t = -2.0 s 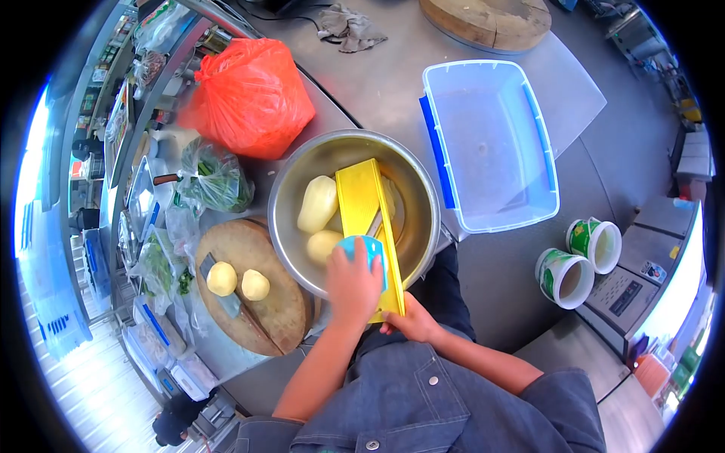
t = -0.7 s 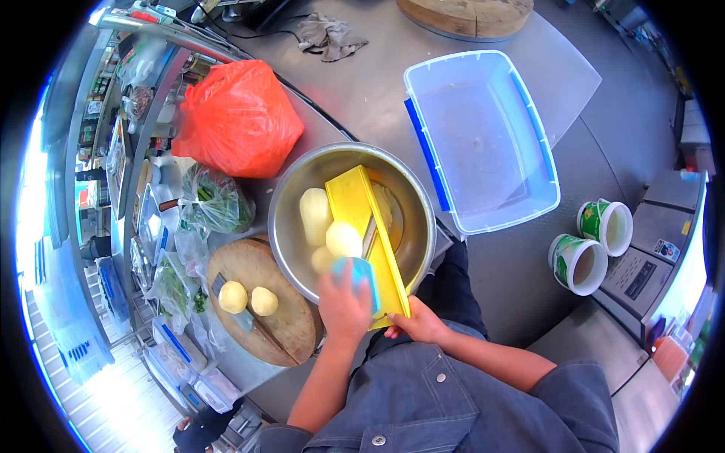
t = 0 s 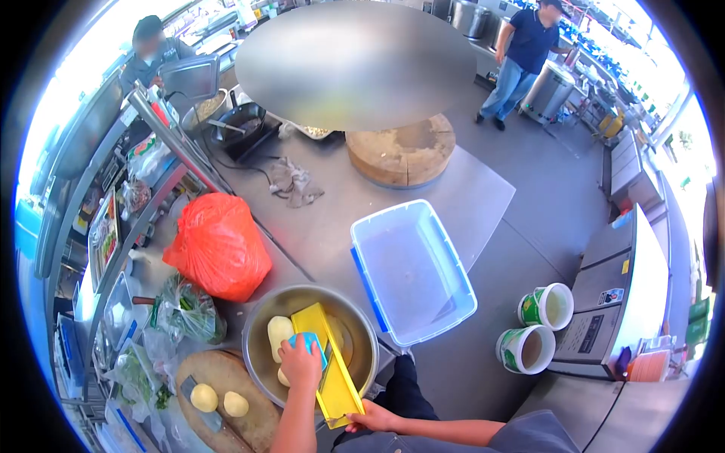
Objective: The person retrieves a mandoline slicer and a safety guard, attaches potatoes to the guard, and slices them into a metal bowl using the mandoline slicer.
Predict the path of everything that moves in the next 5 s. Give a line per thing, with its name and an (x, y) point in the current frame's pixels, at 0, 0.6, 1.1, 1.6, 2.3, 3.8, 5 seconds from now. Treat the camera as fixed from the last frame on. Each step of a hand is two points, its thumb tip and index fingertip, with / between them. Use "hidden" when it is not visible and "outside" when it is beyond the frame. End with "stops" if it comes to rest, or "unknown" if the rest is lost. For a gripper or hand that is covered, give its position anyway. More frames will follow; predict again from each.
blue safety guard: (308, 351) (309, 377) (335, 384) (315, 356) (330, 384) (311, 332) (307, 333)
left hand: (315, 346)/(302, 338) (306, 371)/(301, 359) (346, 384)/(334, 368) (324, 354)/(312, 340) (336, 375)/(323, 362) (318, 332)/(307, 323) (312, 331)/(301, 321)

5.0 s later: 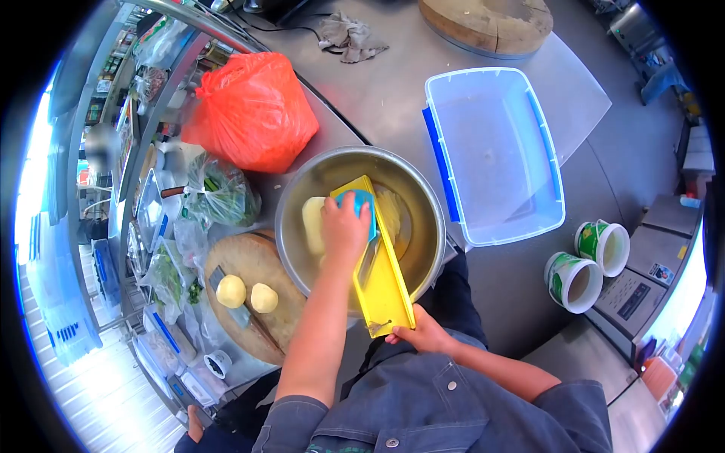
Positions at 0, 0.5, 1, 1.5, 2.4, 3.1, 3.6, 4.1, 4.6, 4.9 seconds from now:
blue safety guard: (357, 213) (314, 269) (375, 288) (381, 277) (334, 236) (381, 290) (372, 241) (297, 250) (280, 316) (282, 338)
peeled potato piece: hidden (322, 270) hidden hidden hidden hidden hidden (328, 233) (369, 211) (382, 200)
left hand: (363, 211)/(350, 197) (296, 259)/(303, 244) (387, 293)/(360, 268) (395, 280)/(371, 259) (325, 225)/(324, 218) (395, 292)/(370, 270) (382, 239)/(359, 225) (304, 239)/(296, 225) (259, 314)/(266, 298) (262, 337)/(267, 324)
right hand: (394, 327)/(394, 314) (393, 325)/(393, 315) (392, 326)/(390, 319) (391, 325)/(389, 317) (393, 326)/(392, 316) (392, 325)/(391, 315) (394, 327)/(393, 314) (411, 330)/(414, 316) (378, 224)/(377, 201) (393, 209)/(379, 196)

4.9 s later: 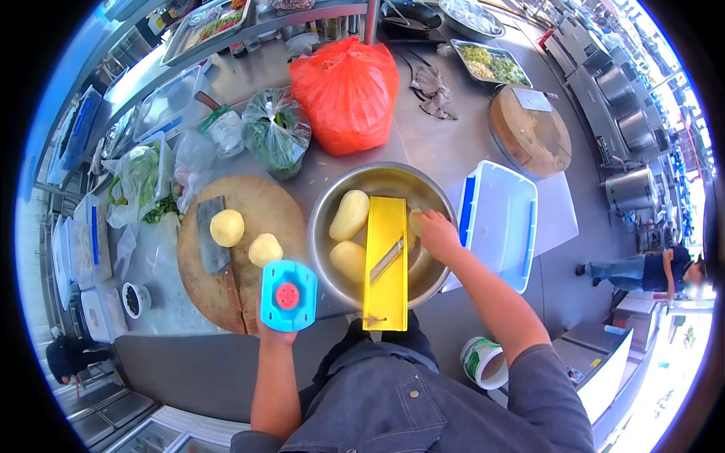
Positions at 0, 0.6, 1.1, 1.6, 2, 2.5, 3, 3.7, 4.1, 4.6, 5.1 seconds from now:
blue safety guard: (288, 296) (280, 306) (261, 332) (263, 351) (242, 332) (245, 318) (272, 296) (316, 292) (344, 284) (395, 282) (400, 290)
peeled potato piece: (416, 222) (430, 215) (303, 217) (176, 188) (176, 188) (176, 188) (176, 188) hidden hidden hidden hidden
peeled potato half: (265, 250) (265, 250) (265, 250) (265, 250) (263, 252) (296, 250) (329, 274) (344, 283) (361, 287) hidden hidden
left hand: (263, 287)/(277, 275) (252, 302)/(267, 289) (238, 330)/(249, 315) (243, 350)/(251, 337) (220, 337)/(229, 319) (220, 323)/(231, 303) (240, 297)/(262, 273) (315, 294)/(297, 264) (341, 279)/(337, 256) (402, 287)/(396, 266) (406, 293)/(406, 273)
right hand: (424, 231)/(418, 217) (430, 209)/(424, 204) (284, 218)/(288, 213) (222, 219)/(228, 213) (263, 274)/(248, 240) (291, 226)/(269, 237) (332, 250)/(308, 252) (340, 268)/(332, 258) (377, 285)/(377, 269) (388, 322)/(389, 321) (382, 319)/(372, 317)

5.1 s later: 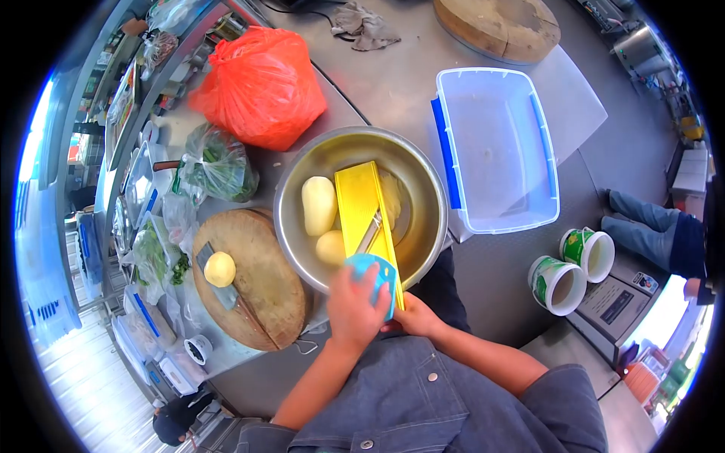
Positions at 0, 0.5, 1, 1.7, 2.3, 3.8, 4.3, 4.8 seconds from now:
blue safety guard: (373, 282) (367, 254) (364, 212) (369, 273) (361, 198) (378, 281) (369, 244) (363, 199)
left hand: (384, 281)/(374, 259) (375, 246)/(365, 230) (373, 216)/(364, 199) (380, 261)/(371, 243) (369, 211)/(362, 197) (387, 267)/(381, 251) (380, 235)/(372, 220) (375, 214)/(368, 201)

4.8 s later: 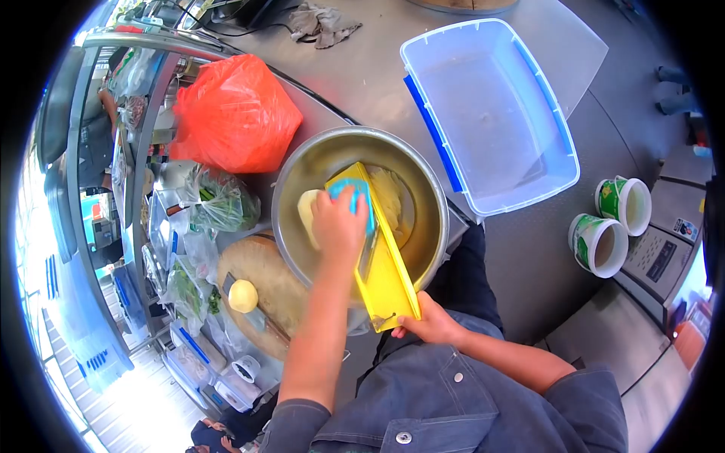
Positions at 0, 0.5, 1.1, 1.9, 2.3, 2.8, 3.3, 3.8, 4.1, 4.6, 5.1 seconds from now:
yellow mandoline slicer: (374, 246) (373, 246) (370, 256) (391, 223) (391, 213) (394, 212) (395, 222) (366, 244) stops
blue safety guard: (351, 205) (354, 218) (299, 248) (283, 295) (291, 287) (305, 270) (300, 280) (316, 272) (360, 282) (367, 269) (364, 258)
peeled potato half: hidden hidden (308, 243) (286, 293) (295, 286) (310, 267) (304, 278) (330, 271) hidden hidden hidden
left hand: (368, 218)/(357, 206) (366, 225)/(356, 212) (279, 238)/(287, 227) (260, 295)/(265, 276) (265, 287)/(273, 268) (276, 265)/(288, 241) (275, 277)/(285, 256) (304, 265)/(304, 247) (366, 281)/(353, 260) (369, 254)/(357, 237) (367, 243)/(355, 227)
right hand: (400, 318)/(400, 303) (400, 316)/(400, 302) (396, 327)/(392, 311) (438, 294)/(428, 279) (434, 284)/(426, 276) (429, 278)/(426, 268) (437, 284)/(435, 281) (404, 300)/(405, 292) (403, 306)/(406, 296) (399, 309)/(408, 298) (397, 310)/(405, 298)

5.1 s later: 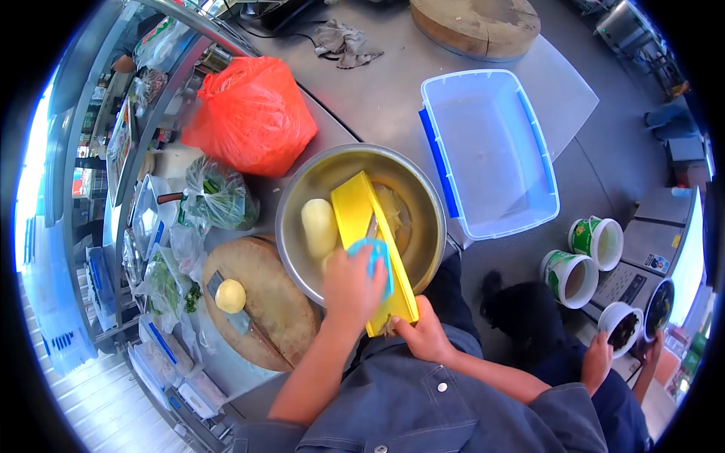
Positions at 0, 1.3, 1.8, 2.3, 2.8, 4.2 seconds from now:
blue safety guard: (370, 266) (358, 218) (357, 215) (372, 249) (381, 271) (366, 228)
left hand: (376, 252)/(364, 238) (371, 218)/(359, 210) (369, 213)/(357, 208) (381, 243)/(369, 237) (389, 259)/(377, 252) (377, 227)/(366, 223)

